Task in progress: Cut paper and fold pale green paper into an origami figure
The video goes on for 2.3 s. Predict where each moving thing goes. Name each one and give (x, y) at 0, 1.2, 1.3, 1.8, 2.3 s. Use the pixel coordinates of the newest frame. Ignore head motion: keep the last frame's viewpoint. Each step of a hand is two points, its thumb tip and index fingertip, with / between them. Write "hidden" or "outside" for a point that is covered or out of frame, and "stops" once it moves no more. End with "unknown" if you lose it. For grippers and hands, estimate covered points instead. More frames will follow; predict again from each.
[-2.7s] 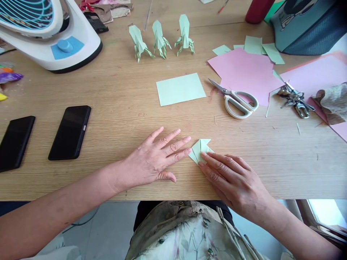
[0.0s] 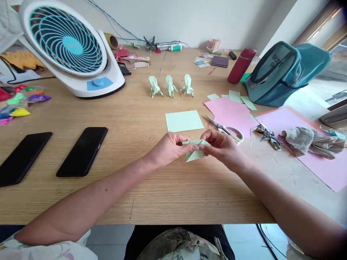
left hand: (202, 148)/(190, 157) (199, 153)/(194, 157) (198, 152)/(195, 156) (197, 155)/(194, 158) (195, 159)/(195, 158)
right hand: (198, 146)/(203, 144) (208, 142)/(205, 138) (206, 146)/(202, 142) (204, 153)/(201, 153) (202, 152)/(203, 151)

